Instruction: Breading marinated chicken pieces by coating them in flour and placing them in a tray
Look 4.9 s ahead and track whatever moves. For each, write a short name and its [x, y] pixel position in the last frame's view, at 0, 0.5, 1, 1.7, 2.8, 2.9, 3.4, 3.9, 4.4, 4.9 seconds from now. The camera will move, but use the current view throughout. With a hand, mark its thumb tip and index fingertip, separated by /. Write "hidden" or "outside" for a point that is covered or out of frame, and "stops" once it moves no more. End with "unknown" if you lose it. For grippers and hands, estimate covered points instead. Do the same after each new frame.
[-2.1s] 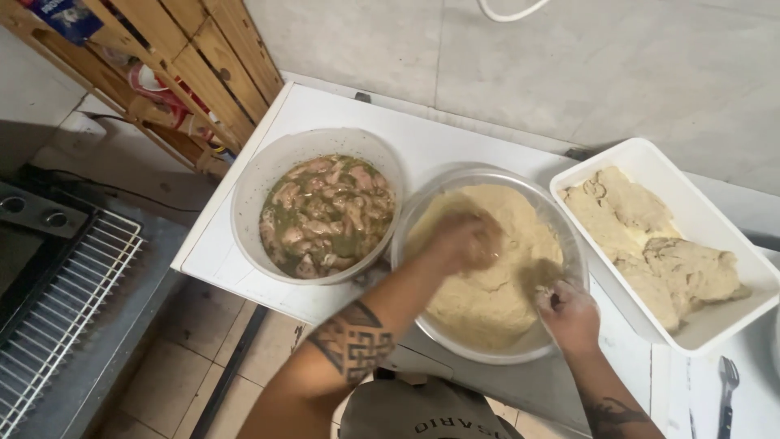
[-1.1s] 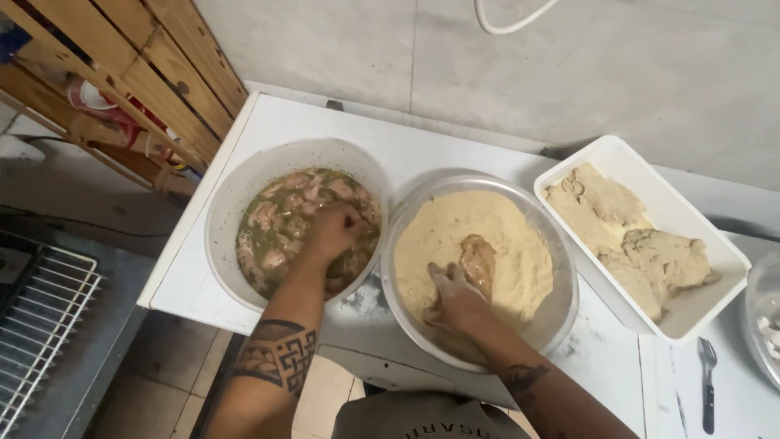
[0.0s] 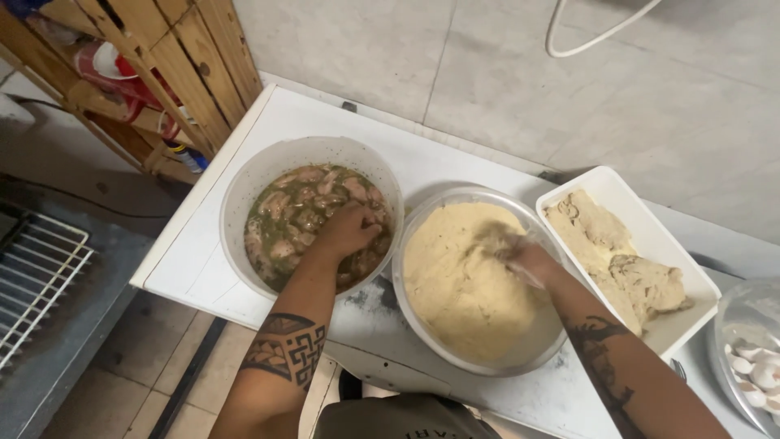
left hand: [378, 229]/[371, 225] [376, 228]/[369, 225] [373, 226]/[369, 223] [373, 226]/[367, 222] [374, 223]/[370, 221] [374, 225]/[369, 222] [373, 223]/[368, 221] [371, 216]/[373, 209] [354, 246]/[341, 233] [352, 246]/[341, 237]
right hand: [499, 257]/[501, 236] [495, 303]/[497, 278] [487, 265]/[487, 249] [487, 339]/[492, 313] [509, 247]/[501, 232] [501, 275]/[493, 242] [501, 256]/[505, 235] [480, 265]/[487, 236] [458, 271]/[470, 230] [451, 254]/[477, 211]

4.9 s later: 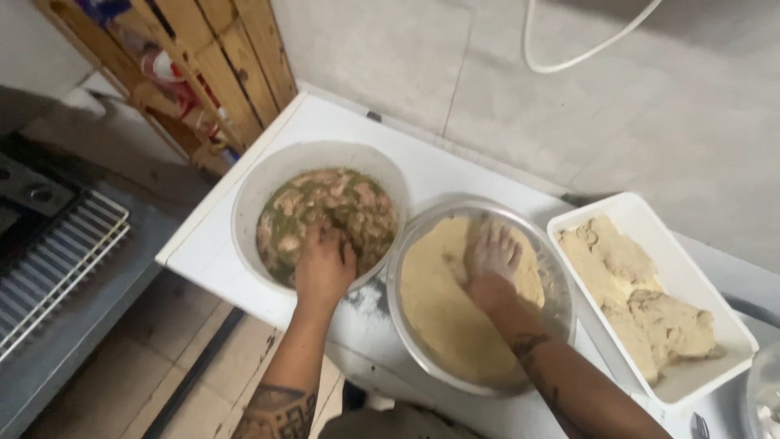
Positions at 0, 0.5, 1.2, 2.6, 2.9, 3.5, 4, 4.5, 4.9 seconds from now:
left hand: [347, 249]/[338, 239] [345, 249]/[336, 241] [352, 248]/[340, 237] [360, 254]/[342, 248] stops
right hand: [450, 269]/[482, 229] [432, 281]/[458, 240] [442, 258]/[482, 227] [463, 233]/[475, 219] [456, 236]/[470, 215] [423, 283]/[419, 262] [485, 267]/[491, 255] [436, 303]/[435, 279] [466, 281]/[475, 253]

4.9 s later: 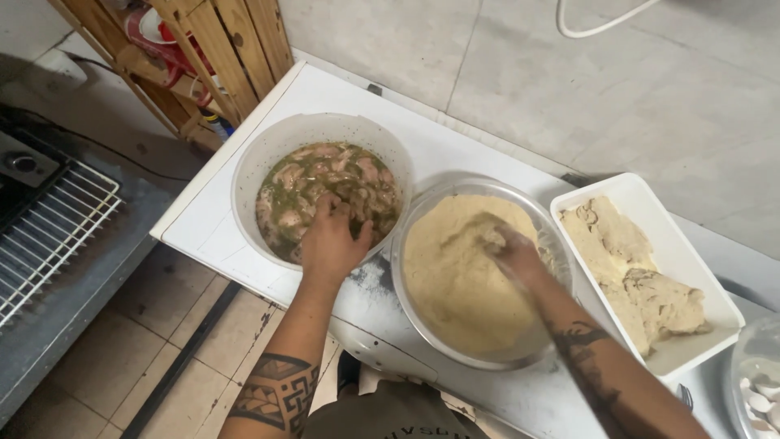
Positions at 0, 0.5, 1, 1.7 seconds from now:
right hand: [472, 259]/[481, 231] [484, 249]/[492, 211] [455, 231]/[485, 189] [481, 228]/[487, 242]

